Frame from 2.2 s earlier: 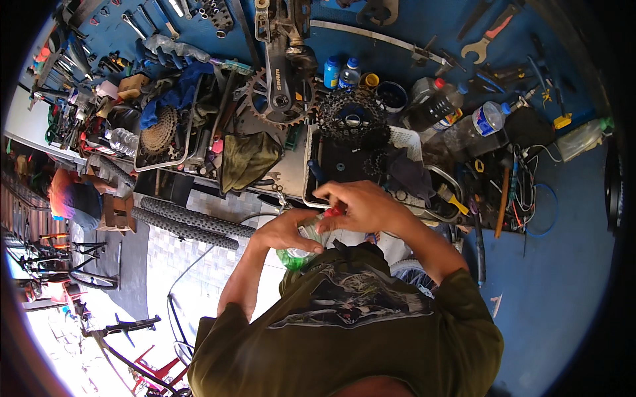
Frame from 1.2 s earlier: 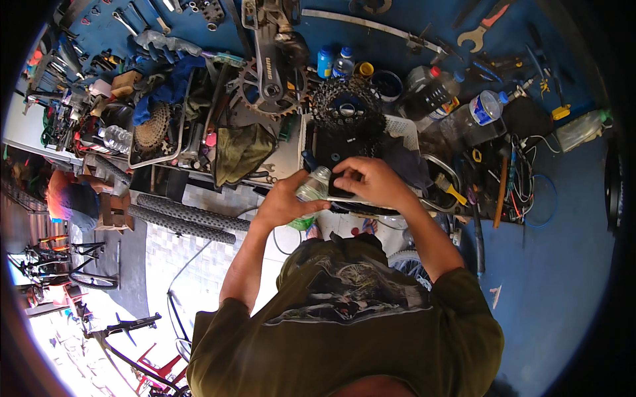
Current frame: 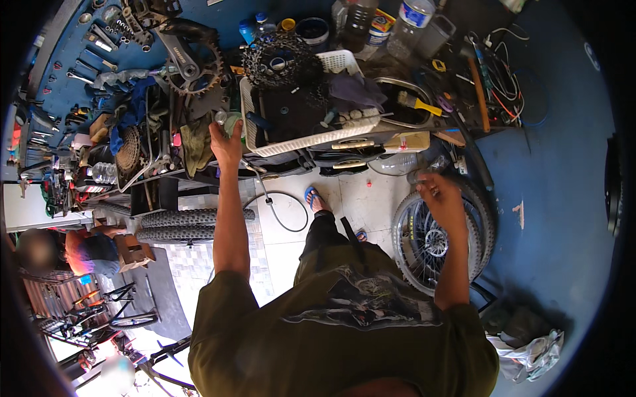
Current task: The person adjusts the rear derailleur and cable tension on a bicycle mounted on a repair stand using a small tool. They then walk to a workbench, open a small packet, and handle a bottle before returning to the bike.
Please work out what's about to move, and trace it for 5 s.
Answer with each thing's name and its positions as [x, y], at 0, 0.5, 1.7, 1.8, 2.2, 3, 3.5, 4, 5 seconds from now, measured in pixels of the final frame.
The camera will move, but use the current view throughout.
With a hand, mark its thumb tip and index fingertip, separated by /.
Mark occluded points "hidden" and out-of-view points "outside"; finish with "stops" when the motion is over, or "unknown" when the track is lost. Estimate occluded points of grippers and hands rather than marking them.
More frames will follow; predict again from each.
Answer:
red bottle cap: [369, 184] [369, 184] [360, 223] [363, 227] [390, 206] [301, 119] stops
yellow and red sachet: [382, 22] [382, 22] [382, 22] [382, 22] [382, 22] [382, 22] [382, 22] [390, 27] [312, 90]
large clear bottle with blue cap and label: [410, 24] [410, 24] [410, 24] [410, 24] [410, 24] [410, 24] [410, 24] [444, 64] [426, 69]
left hand: [240, 122]/[220, 121] [285, 211]/[275, 200] [324, 242]/[324, 233] [327, 244]/[326, 235] [332, 231]/[331, 228] [348, 163]/[346, 152] [315, 158]/[312, 147] [303, 159]/[304, 148] [302, 94]/[307, 95]
right hand: [419, 188]/[421, 179] [404, 250]/[408, 245] [356, 223]/[357, 217] [359, 227]/[362, 220] [383, 211]/[386, 202] [301, 124]/[307, 113] [379, 44]/[378, 30] [387, 38]/[388, 36] [322, 115]/[332, 106]

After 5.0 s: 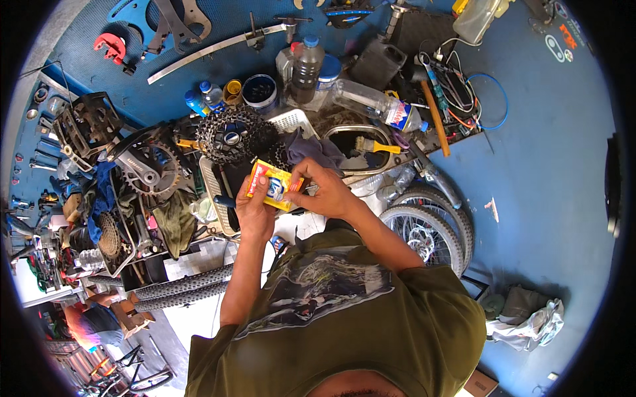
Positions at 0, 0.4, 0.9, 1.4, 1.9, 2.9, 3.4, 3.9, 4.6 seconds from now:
yellow and red sachet: [273, 186] [281, 211] [300, 218] [299, 196] [306, 185] [298, 171] [275, 201] [209, 249] [171, 269]
black-handled scissors: hidden hidden hidden hidden hidden [448, 79] [456, 90] [278, 176] [224, 245]
left hand: [263, 177]/[267, 174] [281, 208]/[274, 198] [293, 202]/[291, 210] [303, 195]/[303, 193] [296, 175]/[298, 171] [286, 170]/[288, 164] [278, 192]/[277, 187] [217, 230]/[219, 227] [172, 248]/[179, 245]
right hand: [287, 197]/[294, 185] [286, 203]/[289, 198] [297, 199]/[298, 198] [304, 186]/[305, 182] [316, 168]/[315, 167] [441, 80]/[450, 80] [480, 105]/[473, 94] [302, 204]/[267, 152] [225, 263]/[215, 242]

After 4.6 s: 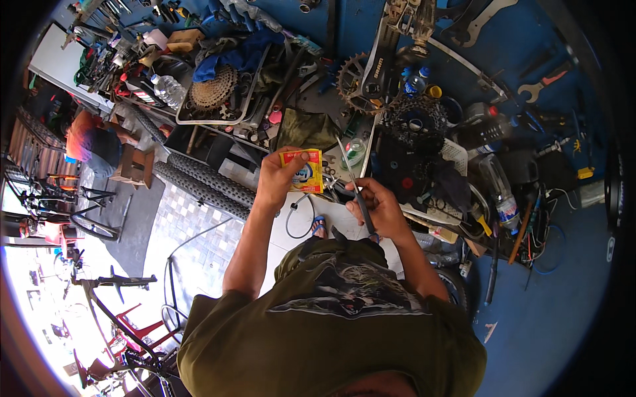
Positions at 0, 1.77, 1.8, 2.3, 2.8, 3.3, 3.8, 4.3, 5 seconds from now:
yellow and red sachet: [302, 171] [322, 151] [326, 146] [354, 124] [355, 129] [355, 131] [357, 131] stops
left hand: [306, 154]/[309, 157] [323, 145]/[326, 122] [331, 143]/[335, 120] [338, 129]/[334, 119] [339, 129]/[341, 124] [339, 132]/[338, 125] [345, 135]/[344, 132] [347, 137]/[342, 130] [357, 131]/[354, 125]
right hand: [346, 208]/[347, 184] [342, 144]/[346, 133] [346, 138]/[348, 126] [367, 129]/[368, 125] [365, 140]/[369, 134] stops

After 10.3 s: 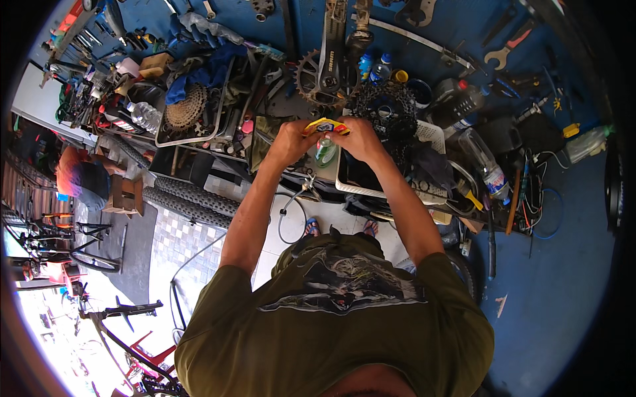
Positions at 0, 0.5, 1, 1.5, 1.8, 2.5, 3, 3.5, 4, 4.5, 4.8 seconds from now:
left hand: [321, 136]/[313, 129] [322, 132]/[314, 124] [323, 125]/[319, 121] [321, 125]/[320, 119] [316, 122]/[315, 117] [315, 122]/[317, 117] [315, 125]/[311, 121] [318, 130]/[312, 126] [322, 133]/[317, 126] stops
right hand: [329, 136]/[332, 127] [328, 136]/[332, 131] [329, 140]/[334, 129] [328, 121]/[334, 116] [324, 126]/[335, 124] [331, 133]/[337, 126] [333, 134]/[333, 126] [327, 128]/[328, 120] [328, 128]/[331, 122] [328, 128]/[330, 122] [332, 125]/[335, 121]

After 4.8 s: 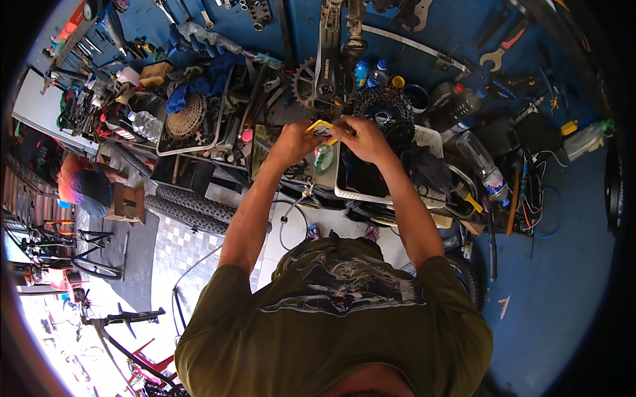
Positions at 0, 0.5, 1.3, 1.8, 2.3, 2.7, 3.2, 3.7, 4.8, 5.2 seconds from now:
left hand: [323, 140]/[317, 131] [325, 140]/[319, 131] [323, 144]/[316, 134] [321, 140]/[314, 130] [320, 144]/[314, 132] [309, 129]/[310, 121] [315, 130]/[312, 123] [312, 130]/[312, 125] [307, 119]/[307, 115] [306, 114]/[305, 111]
right hand: [331, 132]/[333, 128] [327, 142]/[336, 136] [329, 145]/[334, 139] [326, 143]/[331, 138] [320, 135]/[326, 129] [320, 130]/[324, 122] [322, 128]/[327, 123] [319, 130]/[327, 126] [322, 130]/[333, 131] [327, 132]/[339, 131]

